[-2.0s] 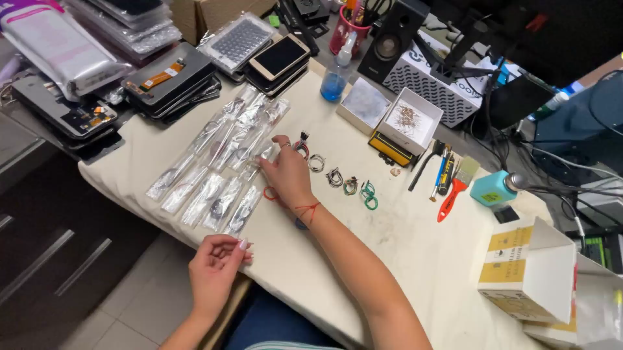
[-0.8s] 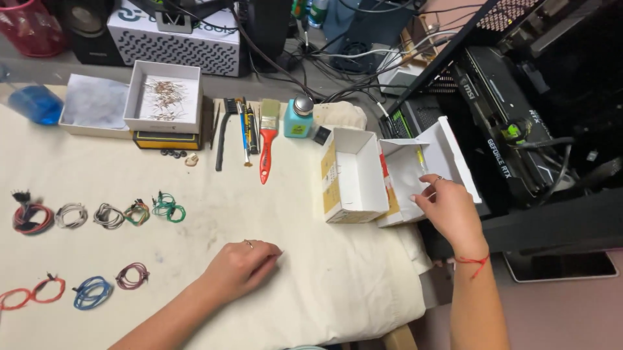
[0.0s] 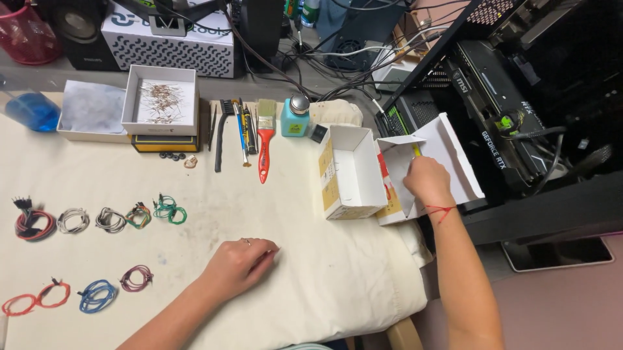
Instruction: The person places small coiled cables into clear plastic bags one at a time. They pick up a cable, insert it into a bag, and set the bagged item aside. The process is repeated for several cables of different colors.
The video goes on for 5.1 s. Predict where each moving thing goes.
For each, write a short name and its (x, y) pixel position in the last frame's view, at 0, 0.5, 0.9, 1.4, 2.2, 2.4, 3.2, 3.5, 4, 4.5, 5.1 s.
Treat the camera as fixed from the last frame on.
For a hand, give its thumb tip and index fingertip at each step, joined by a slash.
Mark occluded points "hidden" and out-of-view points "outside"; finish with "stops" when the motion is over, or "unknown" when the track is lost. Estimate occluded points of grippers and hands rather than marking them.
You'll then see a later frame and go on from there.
clear plastic bag: (403, 171) (400, 169) (289, 212) (248, 246) (218, 211) (213, 203) (272, 175) (245, 176) (249, 177) (242, 184) (236, 184)
left hand: (269, 254)/(270, 252) (268, 251)/(272, 246) (263, 250)/(253, 201) (219, 200)/(219, 193) (147, 176)/(144, 172) (140, 174)/(133, 170) (234, 217)/(214, 194) (255, 228)/(247, 214) (234, 224)/(236, 218) (224, 215)/(232, 204) (227, 218)/(230, 205)
right hand: (416, 179)/(413, 181) (420, 159)/(421, 157) (317, 202)/(320, 197) (247, 231)/(243, 227) (273, 223)/(272, 216) (278, 209)/(273, 206) (286, 180)/(287, 186) (267, 190)/(271, 200) (259, 194)/(263, 202) (237, 256)/(241, 259) (219, 243)/(213, 236)

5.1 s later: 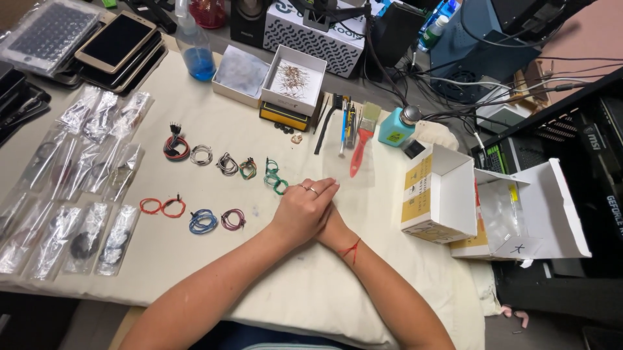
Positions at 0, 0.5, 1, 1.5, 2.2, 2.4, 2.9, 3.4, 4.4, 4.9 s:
clear plastic bag: (346, 170) (327, 162) (329, 163) (331, 166) (340, 180) (339, 183) (346, 178) (393, 158) (382, 170) (349, 153)
green coiled cable: (280, 187) (299, 215) (306, 206) (330, 208) (342, 186) (341, 184) (328, 170) (378, 188) (339, 212) (337, 186)
green coiled cable with black connector: (273, 180) hidden hidden hidden hidden hidden hidden (310, 213) stops
left hand: (328, 197)/(335, 187) (306, 170)/(313, 163) (307, 171)/(314, 164) (310, 174)/(314, 168) (319, 194)/(336, 178) (321, 196)/(338, 179) (317, 178)/(334, 160) (347, 151)/(347, 113) (341, 194)/(346, 188) (330, 180)/(330, 174)
right hand: (307, 219)/(302, 211) (304, 225)/(304, 218) (307, 211)/(309, 211) (338, 203)/(334, 205) (350, 191)/(350, 190) (350, 185)/(350, 187) (351, 202)/(351, 160) (409, 175)/(410, 167) (419, 152)/(395, 136) (360, 171)/(353, 174)

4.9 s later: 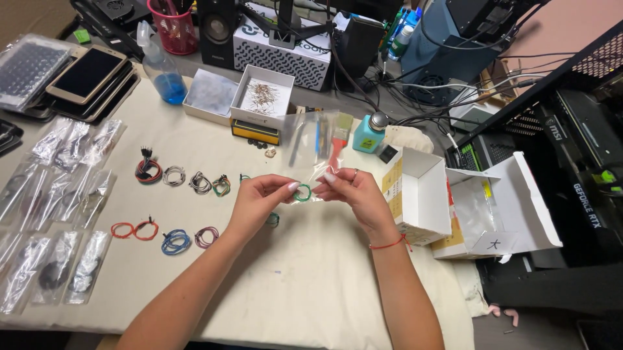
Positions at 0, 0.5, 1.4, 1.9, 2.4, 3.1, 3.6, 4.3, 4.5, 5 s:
clear plastic bag: (313, 160) (309, 181) (364, 176) (356, 207) (355, 203) (349, 192) (337, 190) (337, 187) (340, 187) (344, 187)
green coiled cable: (302, 192) (299, 187) (360, 185) (363, 193) (361, 186) (347, 174) (343, 170) (338, 163) (341, 166) (344, 172)
left hand: (297, 188)/(297, 182) (291, 185)/(288, 180) (334, 177)/(333, 175) (335, 191)/(326, 188) (336, 185)/(321, 179) (342, 186)/(338, 165) (333, 180)/(334, 177) (328, 168)/(334, 162) (324, 169)/(336, 157) (307, 155)/(333, 163)
right hand: (325, 176)/(320, 180) (334, 167)/(323, 180) (397, 195)/(398, 197) (404, 202)/(406, 204) (406, 194)/(409, 198) (386, 179)/(392, 186) (372, 176)/(371, 176) (368, 180)/(360, 169) (377, 181)/(368, 169) (389, 180)/(377, 175)

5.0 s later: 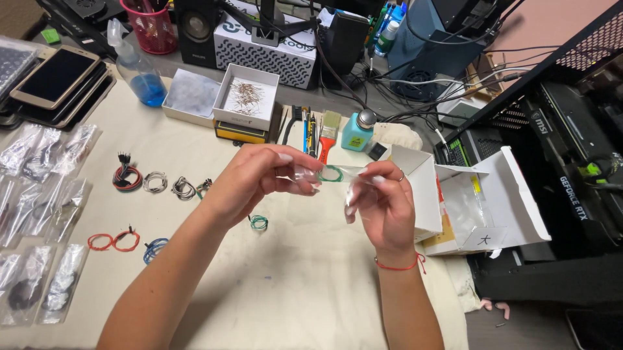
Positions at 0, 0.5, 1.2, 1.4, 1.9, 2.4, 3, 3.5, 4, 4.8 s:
clear plastic bag: (331, 190) (331, 185) (333, 175) (333, 176) (328, 178) (330, 178) (329, 169) (334, 161) (333, 169) (331, 175)
green coiled cable: (330, 174) (328, 174) (333, 168) (334, 171) (325, 175) (329, 176) (329, 168) (329, 159) (333, 169) (330, 173)
left hand: (291, 158)/(318, 165) (314, 186)/(318, 150) (305, 170)/(315, 162) (303, 166)/(316, 159) (308, 175)/(309, 148) (313, 181)/(314, 149) (305, 171)/(313, 162) (302, 165)/(313, 148) (303, 167)/(317, 158) (310, 184)/(316, 161)
right hand: (377, 180)/(364, 175) (346, 181)/(353, 146) (359, 179)/(355, 171) (362, 184)/(357, 173) (359, 187)/(348, 181) (344, 186)/(344, 181) (363, 181)/(358, 169) (361, 183)/(369, 148) (367, 183)/(363, 173) (357, 189)/(360, 183)

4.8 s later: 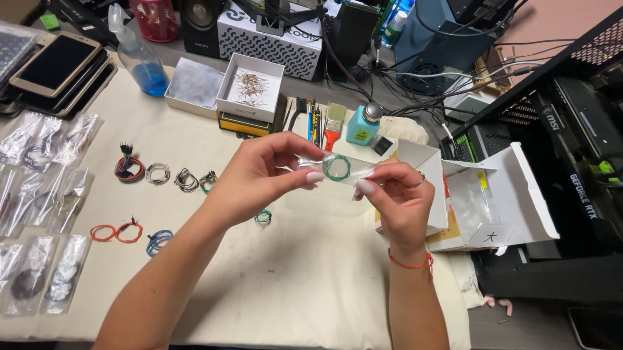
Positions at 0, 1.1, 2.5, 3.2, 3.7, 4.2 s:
clear plastic bag: (338, 169) (337, 172) (338, 162) (333, 171) (328, 168) (278, 194)
green coiled cable: (337, 167) (335, 169) (334, 160) (329, 169) (324, 167) (274, 194)
left hand: (317, 178)/(323, 155) (294, 154)/(323, 157) (314, 167)/(317, 162) (302, 154)/(316, 160) (305, 173)/(310, 156) (246, 204)/(248, 188)
right hand: (364, 184)/(367, 178) (375, 183)/(363, 178) (360, 175)/(361, 171) (381, 181)/(367, 173) (353, 180)/(361, 170) (323, 198)/(323, 186)

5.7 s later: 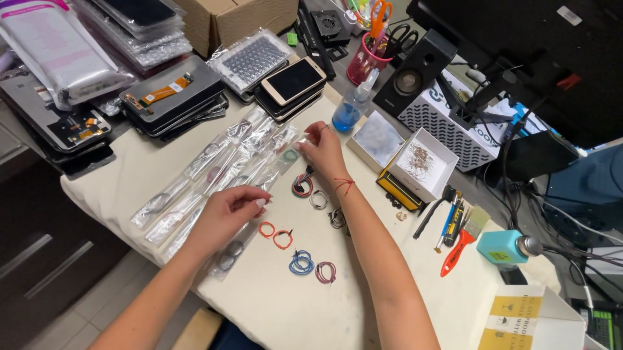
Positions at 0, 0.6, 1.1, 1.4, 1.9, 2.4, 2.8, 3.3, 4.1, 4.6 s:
clear plastic bag: (284, 162) (303, 164) (303, 158) (300, 152) (298, 143) (305, 142) (298, 144) (298, 144) hidden hidden
green coiled cable: (290, 156) (302, 163) (302, 163) (298, 159) (304, 160) (312, 161) (320, 163) hidden hidden hidden
left hand: (264, 204)/(270, 194) (281, 223)/(286, 215) (291, 164)/(296, 153) (284, 160)/(287, 153) (283, 155)/(286, 153) (299, 154)/(296, 153) (395, 252)/(394, 251) (437, 334)/(434, 334) (433, 337)/(433, 338) (436, 339)/(434, 340)
right hand: (298, 144)/(306, 131) (363, 146)/(367, 143) (421, 247)/(418, 243) (400, 234)/(397, 228) (385, 255)/(382, 251) (417, 297)/(412, 294) outside outside outside outside

